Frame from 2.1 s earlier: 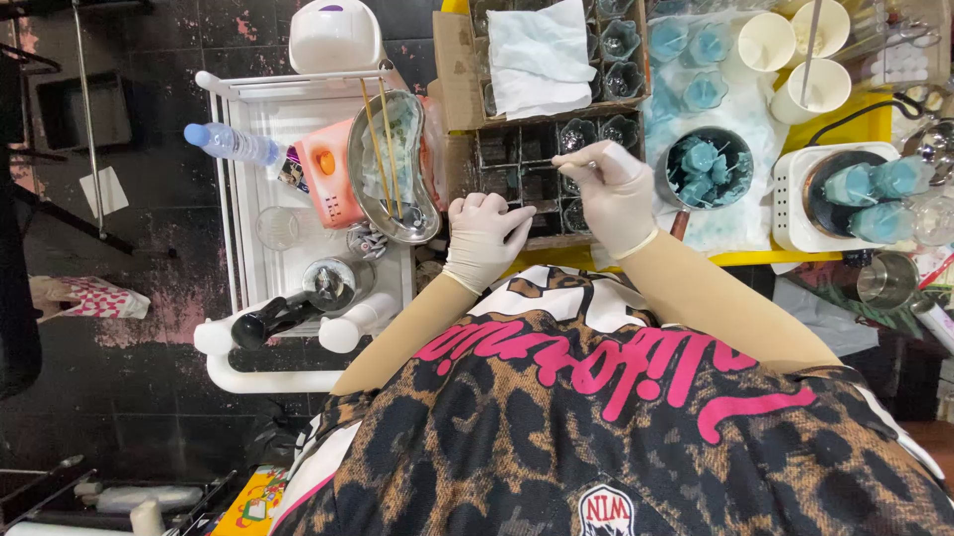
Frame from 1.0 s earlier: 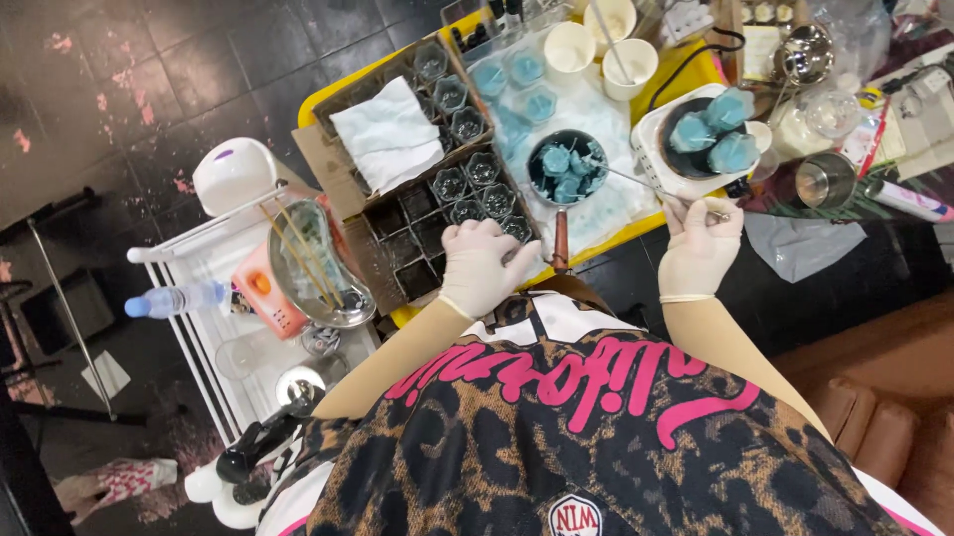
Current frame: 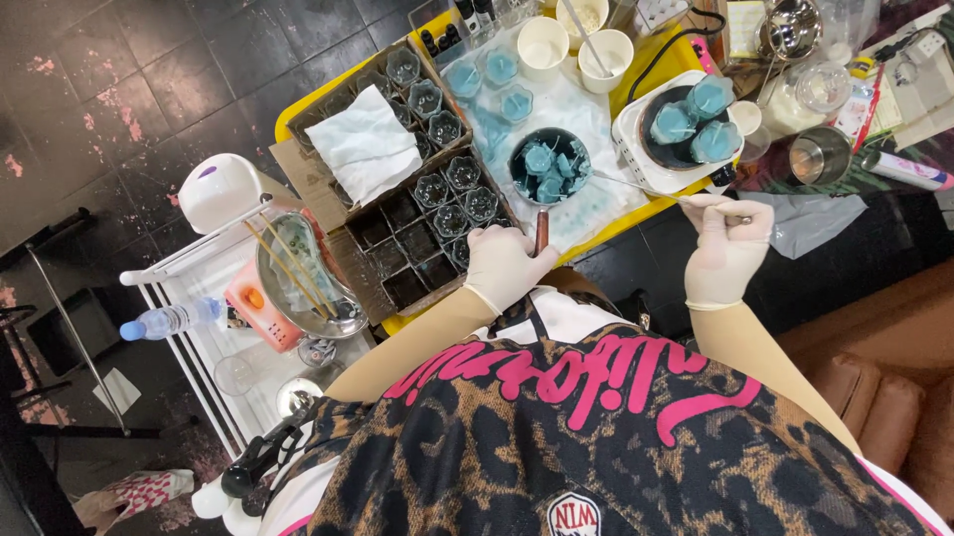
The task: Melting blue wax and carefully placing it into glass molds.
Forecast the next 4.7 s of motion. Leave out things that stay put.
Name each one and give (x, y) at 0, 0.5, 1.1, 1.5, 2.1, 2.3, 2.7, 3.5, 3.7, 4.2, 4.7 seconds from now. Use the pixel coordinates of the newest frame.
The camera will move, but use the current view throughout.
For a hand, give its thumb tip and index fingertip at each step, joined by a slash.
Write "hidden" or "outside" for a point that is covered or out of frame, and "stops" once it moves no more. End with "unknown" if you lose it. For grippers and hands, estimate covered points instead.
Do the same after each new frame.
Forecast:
long thin metal spoon: (666, 197) (678, 184) (666, 183) (655, 192) (633, 193) (640, 197) (656, 204) (651, 195) (662, 192) (674, 185) (670, 192)
right hand: (707, 205)/(725, 205) (731, 191)/(741, 192) (719, 186)/(724, 186) (709, 190)/(714, 192) (682, 198)/(693, 195) (685, 201)/(697, 198) (698, 208)/(714, 208) (700, 191)/(709, 192) (714, 188)/(724, 187) (731, 183)/(741, 184) (720, 188)/(734, 186)

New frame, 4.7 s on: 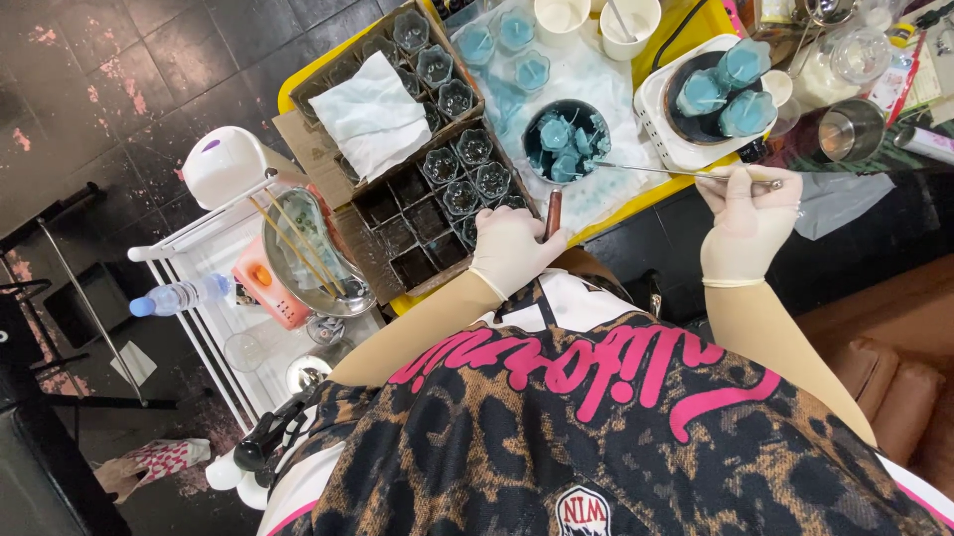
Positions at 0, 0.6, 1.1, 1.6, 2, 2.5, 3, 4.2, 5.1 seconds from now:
long thin metal spoon: (686, 174) (678, 172) (696, 164) (691, 178) (681, 161) (460, 207) (442, 203) (436, 203) (438, 194)
left hand: (564, 238)/(537, 249) (563, 239)/(536, 251) (563, 239)/(536, 251) (565, 238)/(537, 251) (565, 238)/(533, 254) (437, 279)/(435, 297) (426, 286)/(425, 299) stops
right hand: (740, 170)/(754, 168) (731, 159)/(741, 164) (758, 160)/(766, 164) (739, 177)/(758, 181) (745, 159)/(768, 153) (458, 204)/(454, 202) (440, 205)/(431, 203) (435, 200)/(432, 206) (442, 164)/(449, 161)

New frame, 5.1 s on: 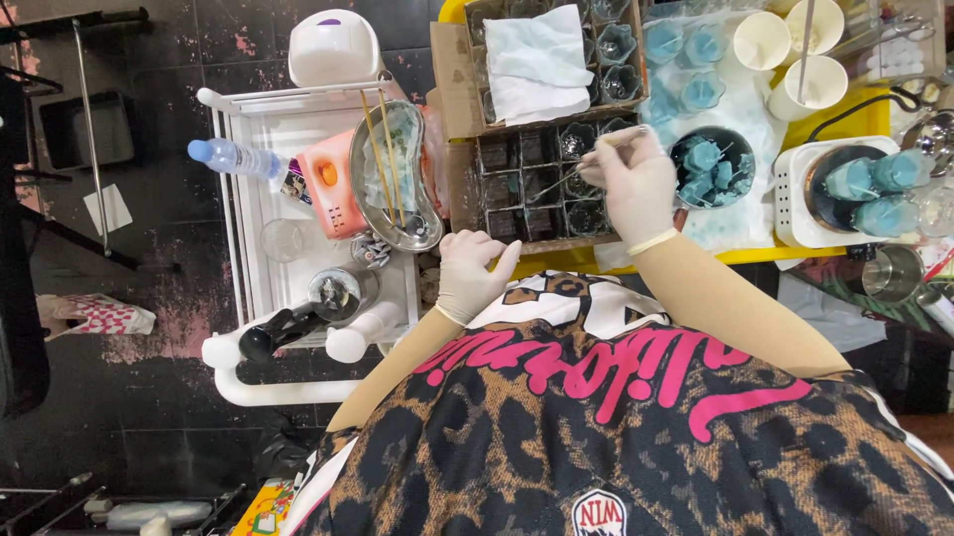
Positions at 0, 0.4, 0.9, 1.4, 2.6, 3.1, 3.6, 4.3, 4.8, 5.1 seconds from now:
long thin metal spoon: (575, 171) (594, 208) (566, 232) (572, 226) (583, 214) (554, 237) (561, 220) (559, 222) (580, 213) (678, 204)
right hand: (598, 145)/(604, 146) (620, 191)/(623, 189) (579, 232)/(561, 232) (586, 219)/(571, 219) (595, 219)/(576, 214) (559, 238)/(544, 237) (561, 221)/(556, 218) (565, 220)/(553, 224) (583, 218)/(576, 216) (699, 203)/(708, 204)

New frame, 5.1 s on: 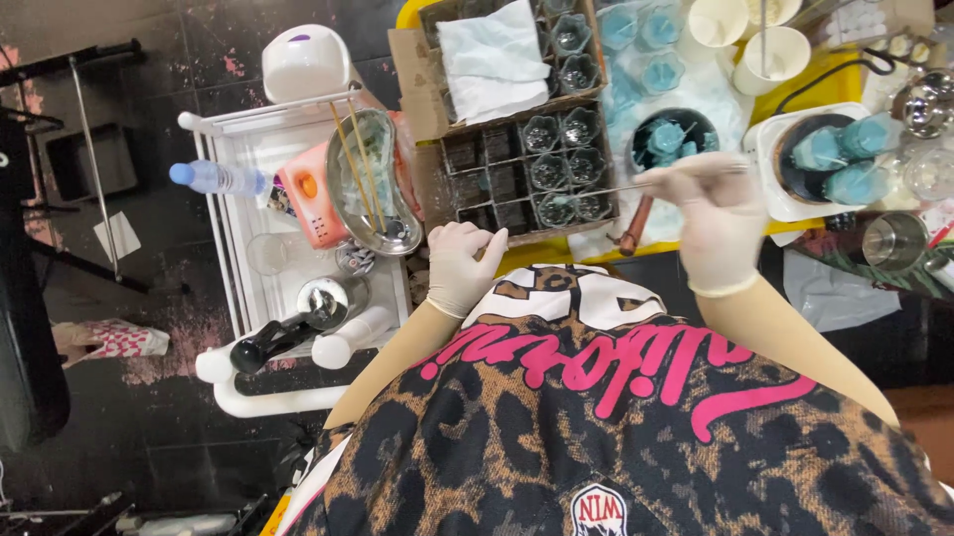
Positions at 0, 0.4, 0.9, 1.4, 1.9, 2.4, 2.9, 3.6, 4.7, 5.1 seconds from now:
long thin metal spoon: (644, 185) (768, 200) (696, 195) (710, 200) (735, 208) (727, 201) (749, 212) (573, 128) (552, 111) (518, 120)
left hand: (506, 238)/(495, 251) (599, 222)/(583, 223) (615, 214)/(594, 220) (617, 213)/(595, 221) (615, 216)/(590, 223) (615, 214)/(591, 224) (614, 214)/(592, 226) (535, 216)/(525, 233) (514, 188)/(496, 167) (510, 190)/(498, 170)
right hand: (664, 182)/(673, 181) (813, 215)/(834, 216) (740, 216)/(745, 217) (754, 219)/(764, 225) (786, 233)/(801, 237) (765, 209)/(777, 215) (789, 219)/(807, 226) (577, 125)/(589, 121) (549, 106)/(556, 110) (523, 119)/(518, 114)

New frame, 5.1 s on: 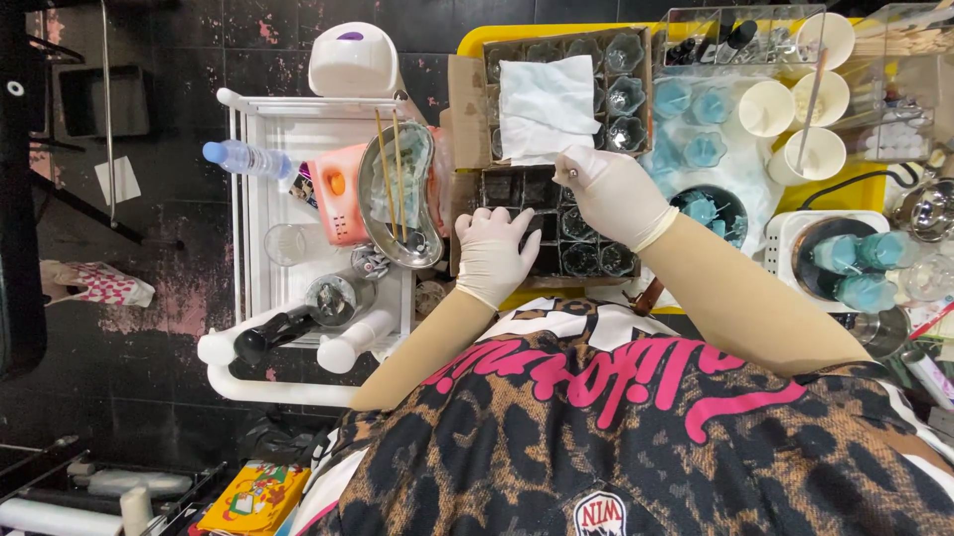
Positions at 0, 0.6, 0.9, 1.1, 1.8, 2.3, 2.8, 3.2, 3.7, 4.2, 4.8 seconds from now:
long thin metal spoon: (563, 176) (579, 163) (582, 164) (591, 160) (525, 173) (530, 172) (536, 174) (537, 176) (556, 160) (531, 172) (547, 159)
left hand: (536, 234)/(528, 212) (533, 229)/(528, 207) (531, 228)/(527, 206) (530, 227)/(527, 205) (517, 225)/(499, 185) (513, 221)/(500, 189) (513, 219)/(500, 189) (511, 221)/(499, 189) stops
right hand: (568, 176)/(566, 170) (575, 163)/(581, 159) (593, 140)/(608, 138) (618, 133)/(634, 130) (519, 164)/(524, 158) (529, 165)/(534, 160) (534, 167)/(539, 168) (532, 170)/(540, 174) (563, 136)/(575, 136) (525, 158)/(533, 157) (546, 132)/(554, 134)

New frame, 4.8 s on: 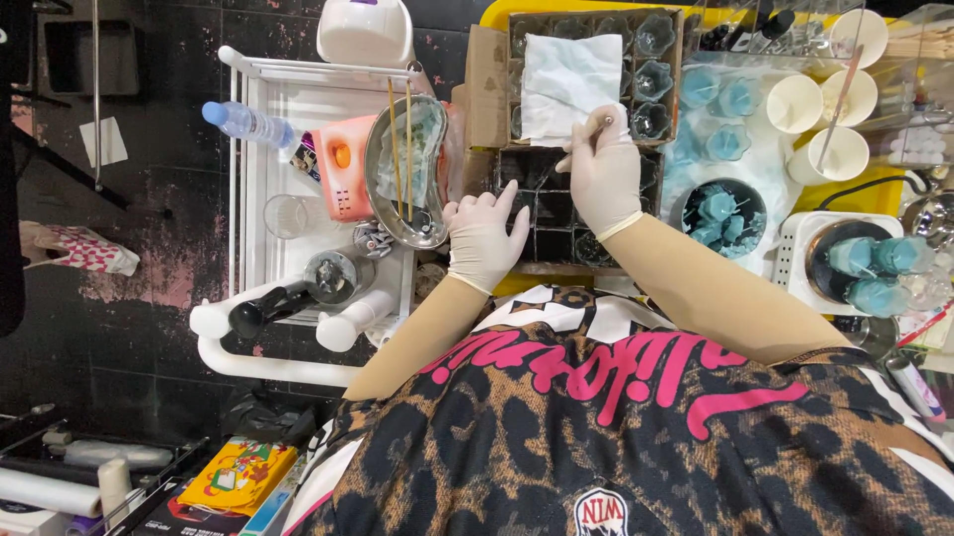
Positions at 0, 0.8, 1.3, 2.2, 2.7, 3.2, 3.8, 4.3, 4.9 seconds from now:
long thin metal spoon: (572, 153) (674, 174) (765, 295) (781, 307) (830, 313) (665, 216) (546, 173) (551, 192) (531, 193)
left hand: (524, 212)/(513, 182) (528, 223)/(521, 227) (657, 273)/(628, 268) (675, 273)/(636, 270) (678, 273)/(634, 272) (538, 213)/(534, 221) (506, 223)/(497, 196) stops
right hand: (574, 125)/(582, 128) (725, 167)/(739, 171) (807, 325)/(816, 334) (811, 328)/(819, 343) (874, 338)/(884, 351) (691, 217)/(713, 218) (550, 169)/(556, 168) (563, 185)/(562, 193) (537, 180)/(537, 185)

